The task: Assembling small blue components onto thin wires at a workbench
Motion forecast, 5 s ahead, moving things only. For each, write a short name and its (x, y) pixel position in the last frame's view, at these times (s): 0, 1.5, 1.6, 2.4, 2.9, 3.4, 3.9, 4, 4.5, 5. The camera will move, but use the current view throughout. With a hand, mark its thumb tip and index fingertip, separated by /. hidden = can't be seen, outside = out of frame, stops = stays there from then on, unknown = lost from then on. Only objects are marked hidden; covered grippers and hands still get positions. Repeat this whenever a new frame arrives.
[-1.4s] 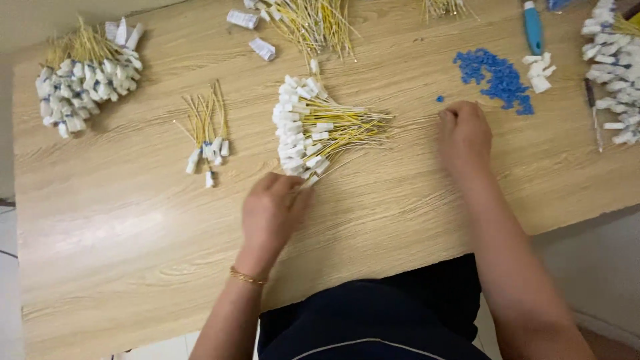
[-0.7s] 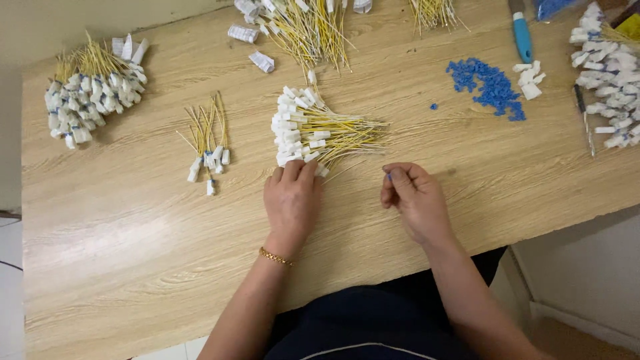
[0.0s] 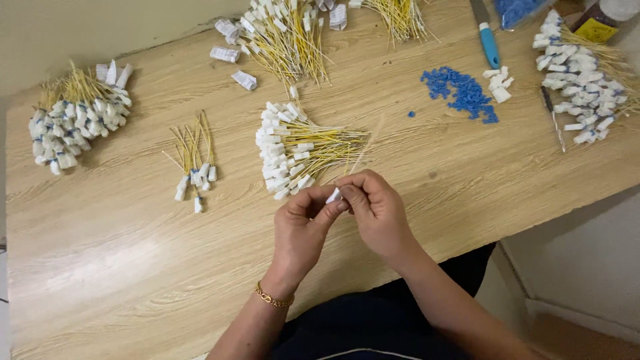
yellow-white wire pair with white connector: (335, 195) (180, 193) (163, 191) (238, 205) hidden hidden hidden hidden hidden hidden
small blue clip: hidden (180, 194) (162, 192) (239, 205) hidden hidden hidden hidden hidden hidden
yellow-white wire pair with white connector: hidden hidden hidden hidden hidden hidden hidden hidden (266, 134) (298, 162)
left hand: (346, 204)/(339, 190) (183, 198)/(178, 193) (167, 196)/(161, 188) (235, 209)/(239, 223) (193, 188)/(180, 172) (275, 123)/(277, 112) (268, 136)/(272, 125) (269, 136)/(272, 125) (264, 137)/(268, 123) (294, 168)/(291, 161)
right hand: (346, 185)/(337, 184) (407, 115)/(412, 116) (408, 115)/(410, 118) (423, 147)/(419, 142) (405, 167)/(402, 161) (406, 171)/(402, 166) (393, 173)/(389, 169) (389, 172)/(386, 170) (379, 172)/(375, 166) (359, 177)/(354, 174)

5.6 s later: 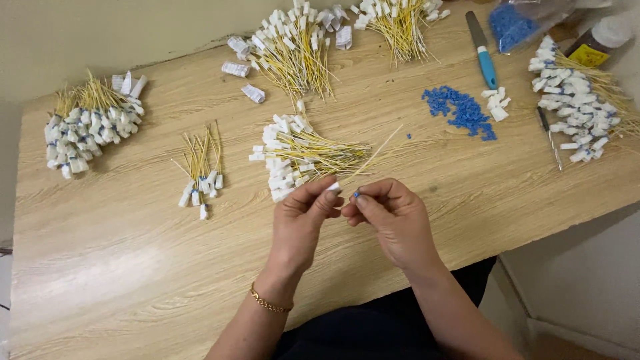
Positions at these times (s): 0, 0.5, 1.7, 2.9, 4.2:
yellow-white wire pair with white connector: (336, 187) (348, 191) (226, 143) (195, 172) (195, 172)
small blue clip: (356, 195) (357, 188) (228, 143) hidden hidden
yellow-white wire pair with white connector: hidden hidden hidden (284, 164) (349, 184)
small blue clip: (409, 135) (409, 135) hidden (364, 178) hidden
left hand: (334, 192)/(332, 178) (349, 197)/(347, 181) (225, 146)/(222, 138) (274, 163)/(280, 155) (346, 195)/(343, 182)
right hand: (357, 199)/(360, 193) (360, 192)/(357, 187) (406, 141)/(410, 132) (366, 185)/(369, 179) (357, 181)/(357, 174)

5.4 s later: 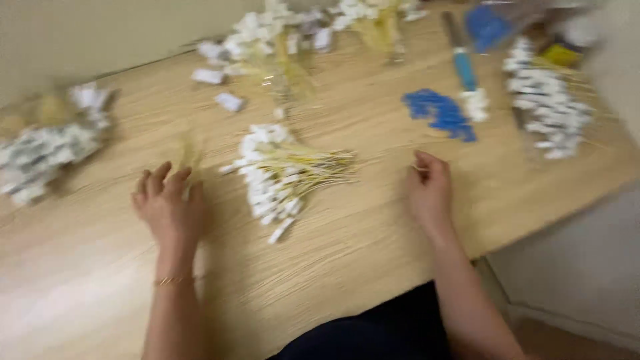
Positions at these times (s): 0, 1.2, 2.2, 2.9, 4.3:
yellow-white wire pair with white connector: hidden (278, 188) (320, 194) (326, 194) (173, 177)
small blue clip: hidden hidden hidden (329, 189) (176, 173)
left hand: (192, 185)/(184, 171) (274, 198)/(275, 183) (312, 202)/(311, 187) (325, 205)/(321, 190) (182, 188)/(174, 178)
right hand: (412, 169)/(419, 153) (408, 131)/(406, 133) (333, 188)/(334, 184) (334, 193)/(325, 180) (413, 114)/(420, 121)

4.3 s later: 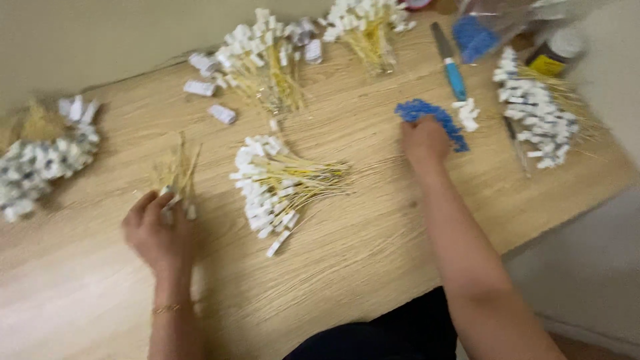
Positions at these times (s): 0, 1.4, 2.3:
yellow-white wire pair with white connector: hidden (247, 150) (300, 175)
small blue clip: hidden (329, 160) (302, 169)
left hand: (175, 204)/(167, 194) (240, 157)/(250, 146) (295, 182)/(303, 166)
right hand: (407, 124)/(414, 130) (334, 163)/(328, 154) (306, 172)/(301, 170)

